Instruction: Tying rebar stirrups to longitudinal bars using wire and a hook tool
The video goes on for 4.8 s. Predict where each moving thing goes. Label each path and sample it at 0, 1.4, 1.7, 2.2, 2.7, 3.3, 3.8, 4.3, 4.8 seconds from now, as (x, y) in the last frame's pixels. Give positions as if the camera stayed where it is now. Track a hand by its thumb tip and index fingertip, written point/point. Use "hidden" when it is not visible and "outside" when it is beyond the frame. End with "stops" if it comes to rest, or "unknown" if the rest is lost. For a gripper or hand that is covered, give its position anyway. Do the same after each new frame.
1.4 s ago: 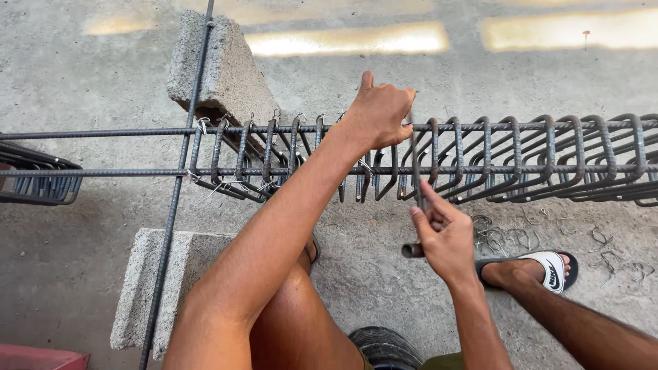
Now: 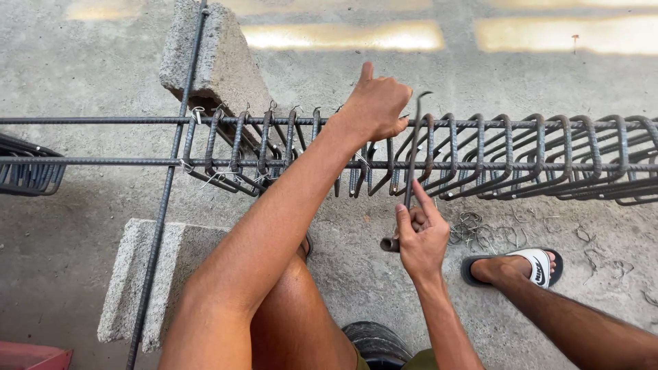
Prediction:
metal hook tool with T-handle: (411, 170) (385, 196) (387, 193) (381, 188) (382, 185) (382, 190) (416, 215) (447, 193) (443, 166)
left hand: (403, 120)/(393, 113) (406, 108)/(389, 107) (406, 108)/(390, 104) (404, 112)/(394, 109) (403, 113)/(393, 109) (399, 112)/(390, 110) (408, 112)/(395, 104) (390, 98)/(399, 101) (390, 98)/(394, 102)
right hand: (398, 211)/(417, 181) (383, 238)/(391, 206) (382, 234)/(392, 205) (381, 233)/(387, 203) (378, 231)/(385, 204) (381, 240)/(387, 208) (420, 268)/(428, 231) (469, 235)/(461, 198) (472, 196)/(461, 175)

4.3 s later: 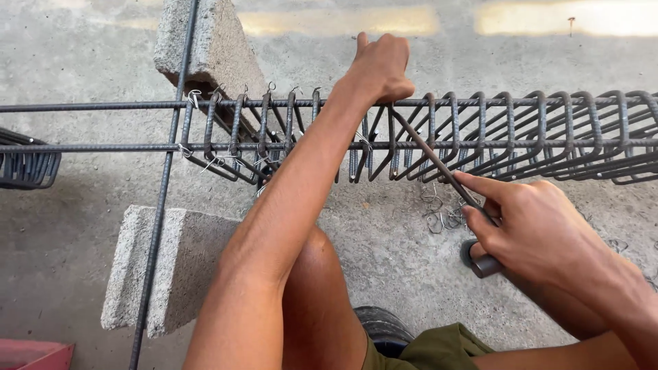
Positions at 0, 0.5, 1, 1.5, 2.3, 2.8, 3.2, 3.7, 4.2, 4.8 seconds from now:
metal hook tool with T-handle: (447, 175) (443, 147) (450, 133) (462, 138) (471, 153) (462, 151) (452, 157) (445, 162) stops
left hand: (387, 82)/(396, 84) (387, 83)/(392, 86) (388, 89)/(389, 93) (398, 96)/(394, 98) (403, 97)/(399, 101) (405, 91)/(404, 90) (401, 87)/(403, 92) (399, 83)/(402, 85) (396, 79)/(396, 78) (396, 79)/(393, 80)
right hand: (470, 215)/(461, 180) (474, 175)/(462, 156) (487, 154)/(473, 144) (486, 161)/(477, 143) (509, 211)/(530, 189) (538, 209)/(494, 151) (508, 215)/(475, 165) (498, 233)/(467, 173) (492, 233)/(470, 173) (483, 234)/(466, 178)

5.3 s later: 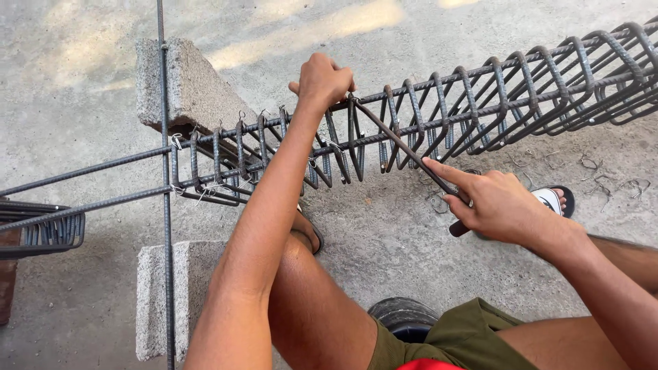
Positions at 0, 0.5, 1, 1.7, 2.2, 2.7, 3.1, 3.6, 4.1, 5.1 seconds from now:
metal hook tool with T-handle: (411, 154) (407, 159) (410, 161) (449, 108) (443, 101) (428, 105) (427, 111) (399, 195) (359, 184) (356, 163)
left hand: (350, 82)/(349, 90) (348, 81)/(352, 84) (350, 89)/(356, 90) (354, 110)/(335, 100) (352, 104)/(339, 95) (347, 99)/(343, 95) (347, 99)/(339, 96) (353, 96)/(347, 100) (359, 84)/(348, 92) (322, 58)/(319, 73)
right hand: (452, 197)/(429, 161) (438, 206)/(433, 213) (441, 209)/(437, 215) (482, 163)/(476, 170) (470, 150)/(470, 165) (455, 154)/(457, 167) (457, 165)/(462, 177) (415, 254)/(407, 250) (363, 240)/(355, 234) (355, 211)/(351, 203)

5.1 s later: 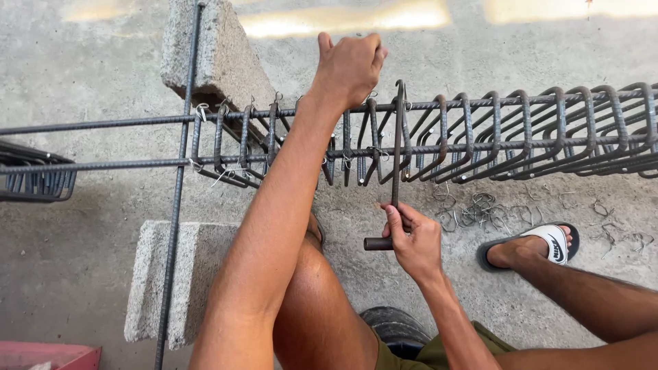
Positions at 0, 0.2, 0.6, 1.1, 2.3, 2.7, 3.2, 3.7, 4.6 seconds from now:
metal hook tool with T-handle: (397, 164) (390, 167) (410, 166) (412, 158) (391, 160) (392, 160) (399, 158) (394, 168) (399, 177)
thin tie wire: (407, 104) (407, 104) (407, 102) (408, 105) (406, 76) stops
left hand: (385, 49)/(375, 64) (385, 49)/(375, 62) (411, 94)/(390, 90) (406, 99)/(393, 99) (334, 67)/(330, 76) (334, 80)/(326, 89) (342, 84)/(336, 87) (365, 87)/(363, 80) (354, 86)/(363, 91)
right hand: (387, 213)/(382, 204) (387, 219)/(383, 208) (401, 213)/(392, 209) (408, 203)/(397, 199) (386, 205)/(378, 201) (387, 210)/(380, 204) (393, 208)/(385, 201) (393, 222)/(383, 215) (399, 232)/(388, 226)

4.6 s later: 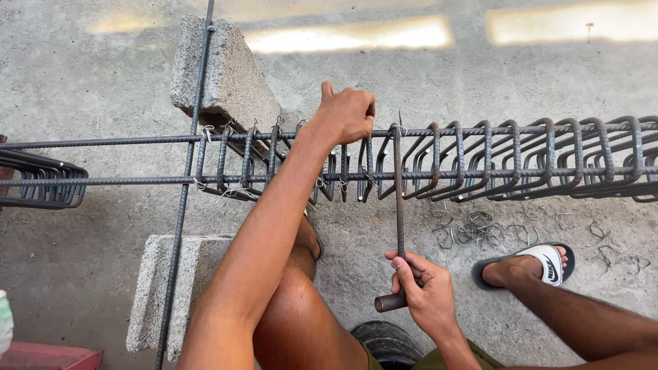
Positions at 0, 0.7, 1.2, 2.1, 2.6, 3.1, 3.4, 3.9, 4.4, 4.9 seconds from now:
metal hook tool with T-handle: (399, 211) (394, 211) (394, 211) (392, 214) (396, 211) (397, 210) (397, 210) (392, 214) (381, 215) (377, 212)
left hand: (359, 120)/(367, 125) (372, 118)/(365, 123) (368, 118)/(366, 122) (373, 121)/(367, 119) (378, 113)/(359, 124) (377, 115)/(362, 117) (378, 119)/(360, 114) (384, 114)/(356, 119) stops
right hand: (397, 265)/(387, 257) (393, 265)/(383, 257) (392, 265)/(383, 258) (390, 266)/(380, 260) (395, 265)/(384, 258) (395, 265)/(384, 259) (393, 265)/(383, 258) (391, 265)/(381, 259) (384, 268)/(374, 262) (382, 265)/(371, 264)

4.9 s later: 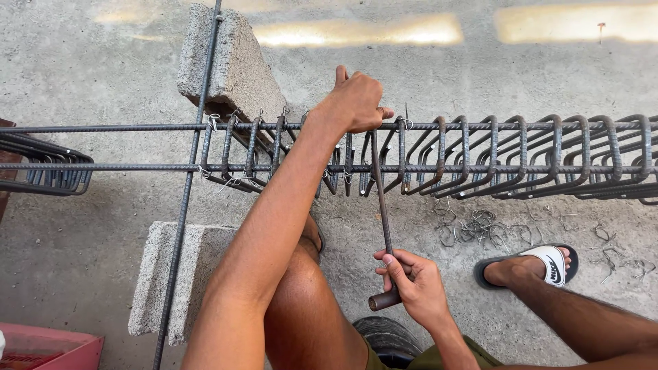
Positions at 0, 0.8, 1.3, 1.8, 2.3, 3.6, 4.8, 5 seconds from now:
metal hook tool with T-handle: (382, 208) (410, 206) (439, 204) (431, 204) (429, 203) (516, 203) (555, 146) (560, 143)
thin tie wire: (407, 122) (407, 122) (408, 120) (411, 114) hidden hidden (403, 106) (403, 106)
left hand: (393, 113)/(366, 118) (426, 113)/(400, 98) (405, 127)/(391, 114) (409, 114)/(394, 109) (408, 124)/(393, 106) (431, 110)/(424, 78) (434, 219)/(434, 212) (433, 217)/(434, 212)
right hand: (386, 260)/(375, 259) (410, 255)/(397, 249) (434, 253)/(420, 245) (427, 254)/(414, 246) (425, 254)/(412, 248) (538, 279)/(518, 264) (575, 205)/(573, 210) (577, 200)/(572, 207)

